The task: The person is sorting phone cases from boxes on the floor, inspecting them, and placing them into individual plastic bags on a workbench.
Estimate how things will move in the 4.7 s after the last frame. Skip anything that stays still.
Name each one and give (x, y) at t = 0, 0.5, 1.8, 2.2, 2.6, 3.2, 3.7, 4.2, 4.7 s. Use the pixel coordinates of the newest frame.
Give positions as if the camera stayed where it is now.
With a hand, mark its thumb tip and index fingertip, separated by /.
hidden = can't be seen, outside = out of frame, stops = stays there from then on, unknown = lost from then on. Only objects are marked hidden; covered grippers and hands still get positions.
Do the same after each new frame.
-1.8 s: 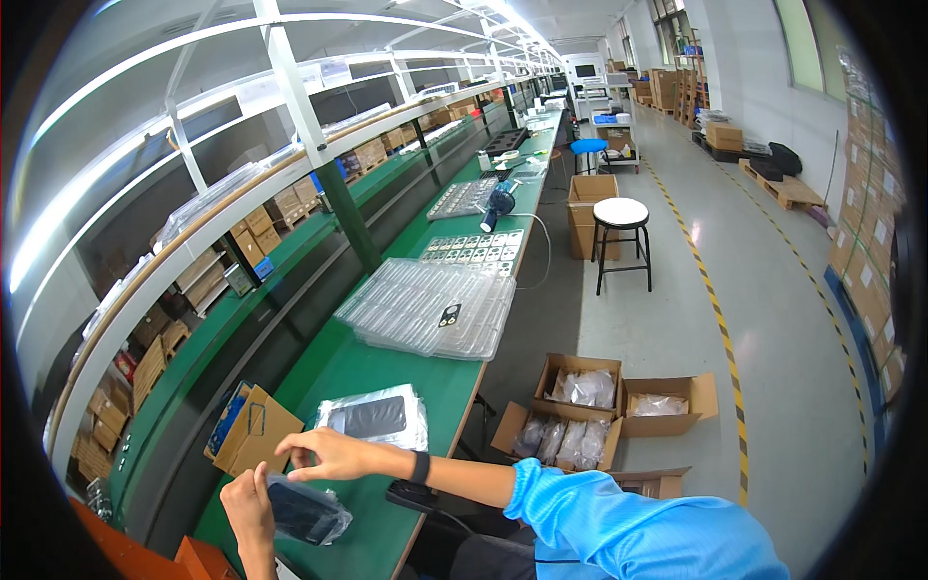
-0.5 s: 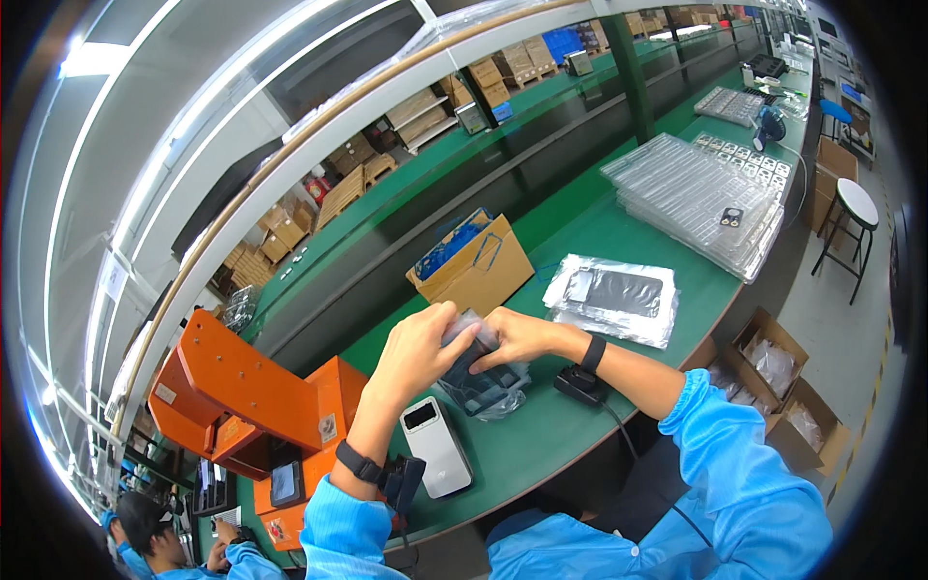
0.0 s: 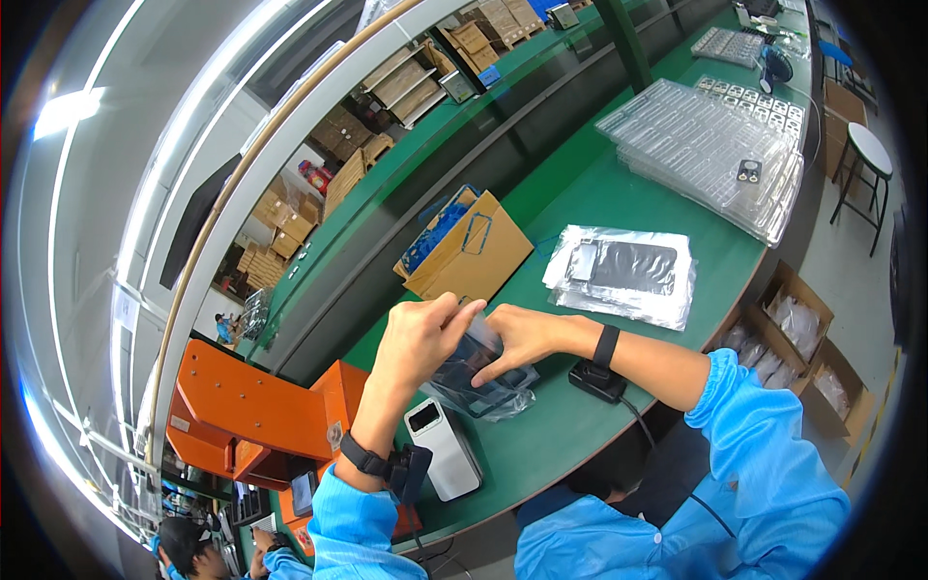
stack of black phone case panels: (473, 365) (475, 356) (450, 357) (456, 357) (456, 362) (460, 368) (455, 362) stops
bunch of clear plastic bags: (467, 358) (469, 348) (442, 347) (446, 347) (445, 354) (449, 363) (441, 356) (438, 348) (434, 350)
left hand: (477, 307)/(445, 323) (462, 291)/(428, 320) (437, 292)/(410, 315) (434, 301)/(417, 321) (428, 309)/(421, 322) (443, 321)/(415, 345) (428, 310)/(412, 332) (420, 304)/(414, 317) (405, 296)/(388, 331)
right hand: (479, 386)/(493, 354) (509, 381)/(499, 349) (491, 388)/(483, 355) (479, 397)/(484, 360) (483, 402)/(484, 365) (488, 407)/(484, 375) (487, 413)/(478, 379) (489, 411)/(471, 375) (489, 408)/(471, 375)

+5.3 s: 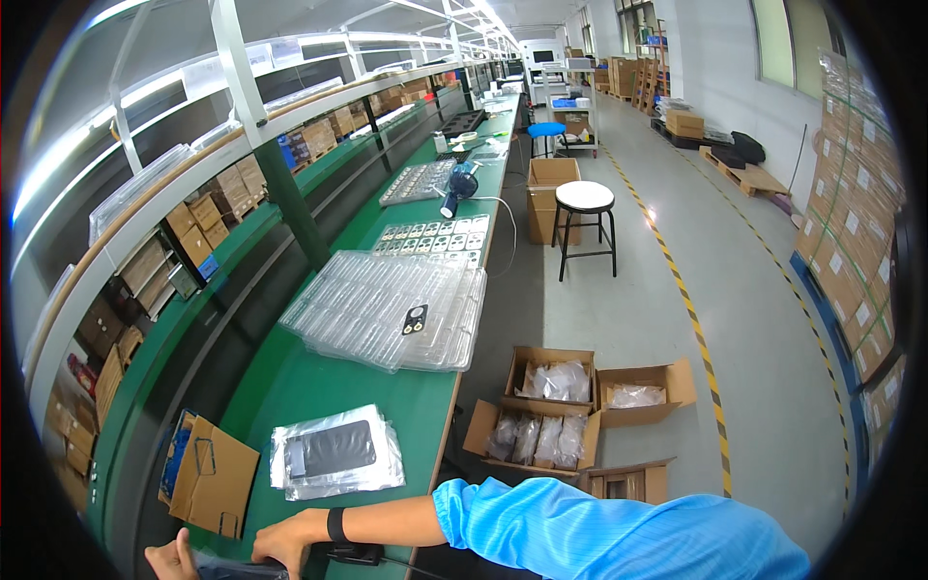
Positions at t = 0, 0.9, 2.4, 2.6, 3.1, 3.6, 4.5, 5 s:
stack of black phone case panels: (242, 571) (233, 567) (237, 564) (237, 562) (268, 564) (259, 577) stops
bunch of clear plastic bags: (225, 567) (215, 563) (212, 560) (207, 559) (228, 564) (223, 577) (214, 573) (225, 576)
left hand: (181, 530)/(183, 564) (164, 525)/(173, 551) (159, 523)/(167, 539) (150, 521)/(161, 540) (187, 511)/(176, 541) (178, 517)/(172, 547) (159, 516)/(166, 545) (188, 524)/(181, 554)
right hand: outside/(276, 574) outside/(267, 576) outside/(282, 566) outside/(284, 566) (316, 573)/(285, 557) outside/(281, 571) outside/(276, 564) outside/(269, 566)

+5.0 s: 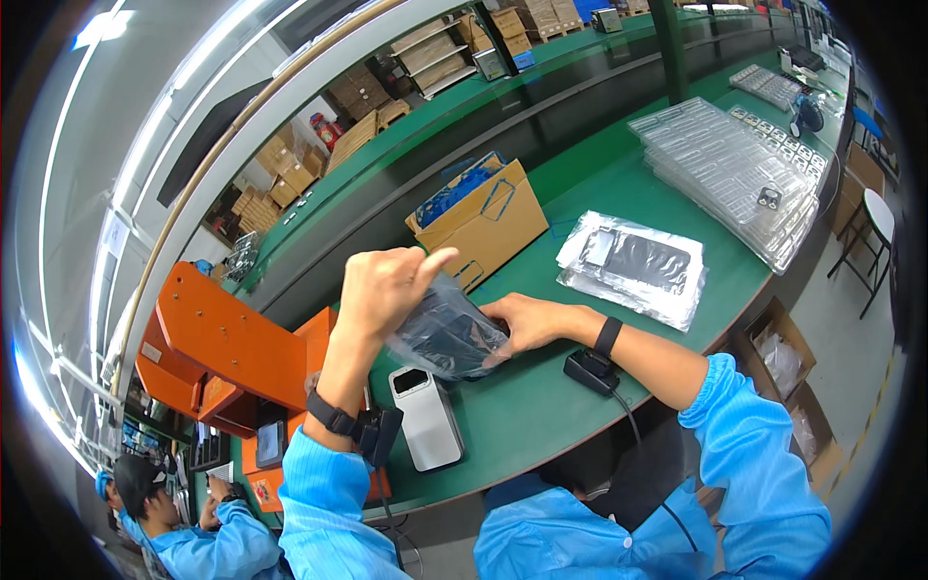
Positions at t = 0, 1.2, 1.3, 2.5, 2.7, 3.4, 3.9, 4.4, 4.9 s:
bunch of clear plastic bags: (438, 322) (424, 309) (425, 306) (428, 308) (423, 309) (429, 318) (427, 316) (427, 326) (423, 330)
left hand: (443, 254)/(402, 281) (424, 217)/(396, 254) (424, 215)/(397, 254) (427, 294)/(401, 267) (399, 283)/(393, 269) (422, 295)/(400, 280) (397, 288)/(395, 273) (428, 325)/(412, 298) (410, 326)/(406, 308)
right hand: (488, 367)/(476, 335) (488, 375)/(482, 341) (488, 374)/(483, 340) (491, 364)/(488, 331) (492, 365)/(497, 333) (493, 367)/(496, 337) (496, 369)/(486, 340) (498, 368)/(494, 341) (496, 371)/(489, 347)

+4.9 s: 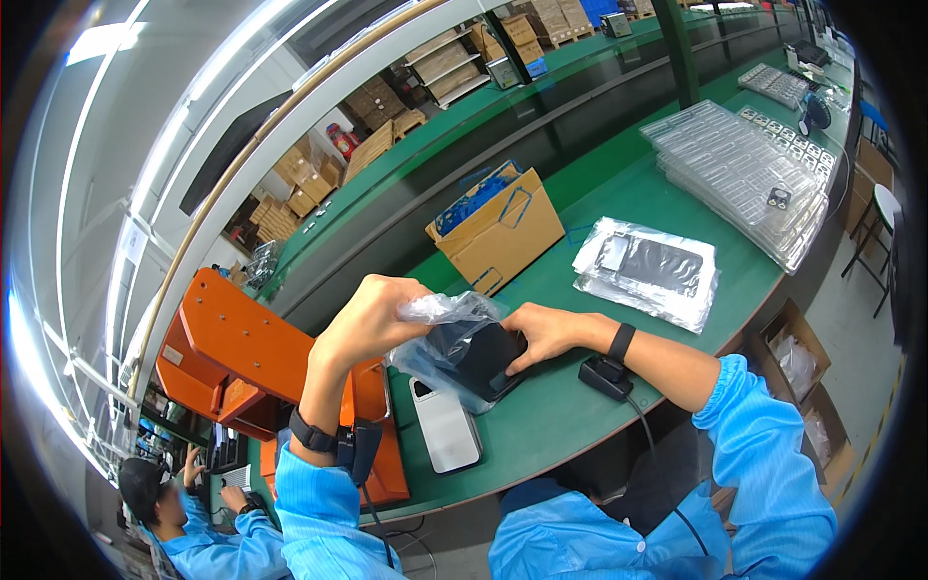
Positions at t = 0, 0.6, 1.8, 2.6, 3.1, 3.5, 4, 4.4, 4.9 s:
bunch of clear plastic bags: (444, 331) (444, 326) (455, 310) (444, 298) (453, 308) (451, 286) (465, 280) (463, 287) (453, 287)
left hand: (431, 326)/(428, 309) (432, 312)/(441, 296) (430, 295)/(442, 277) (428, 287)/(428, 277) (432, 289)/(433, 272) (429, 277)/(431, 260) (423, 286)/(442, 256) (464, 282)/(440, 277) (455, 270)/(434, 284)

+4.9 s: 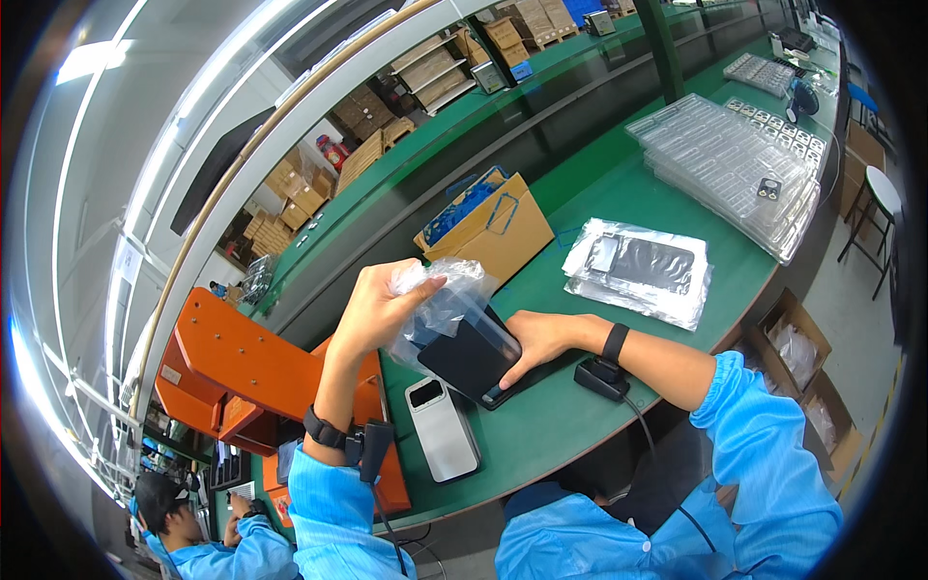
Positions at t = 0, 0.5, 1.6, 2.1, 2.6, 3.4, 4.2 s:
bunch of clear plastic bags: (441, 299) (453, 297) (450, 305) (425, 299) (433, 299) (412, 292) (364, 261)
left hand: (441, 281)/(422, 296) (459, 284)/(429, 295) (458, 299)/(428, 307) (427, 284)/(398, 288) (432, 281)/(405, 289) (410, 271)/(389, 281) (358, 212)/(352, 219)

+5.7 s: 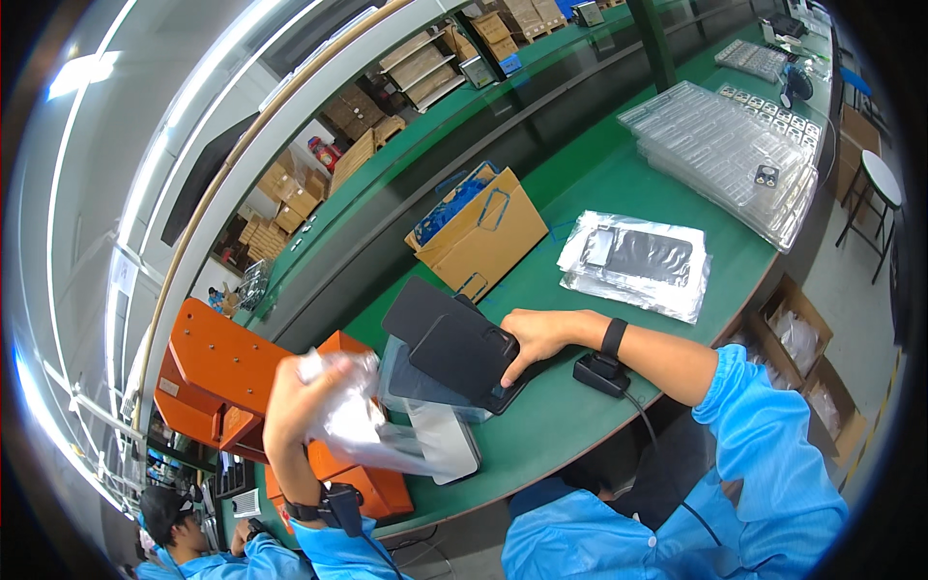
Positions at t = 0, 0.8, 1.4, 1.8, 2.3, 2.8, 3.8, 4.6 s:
stack of black phone case panels: (457, 348) (462, 337) (462, 336) (462, 350) (483, 356) (495, 354) (499, 345) (498, 344)
bunch of clear plastic bags: (362, 413) (498, 440) (517, 436) (520, 446) (529, 440) stops
clear plastic bag: (416, 383) (409, 369) (424, 368) (426, 381) (450, 361) (449, 374) (443, 345) (408, 302)
left hand: (350, 365)/(350, 372) (475, 388)/(464, 394) (491, 384)/(474, 387) (502, 401)/(477, 382) (499, 396)/(481, 392) (498, 391)/(484, 394) (500, 393)/(483, 382) (497, 389)/(482, 383)
right hand: (508, 385)/(509, 363) (511, 384)/(522, 359) (519, 385)/(473, 336) (502, 397)/(452, 312) (479, 329)/(453, 311) (465, 344)/(462, 336) (449, 317)/(442, 308) (386, 235)/(388, 218)

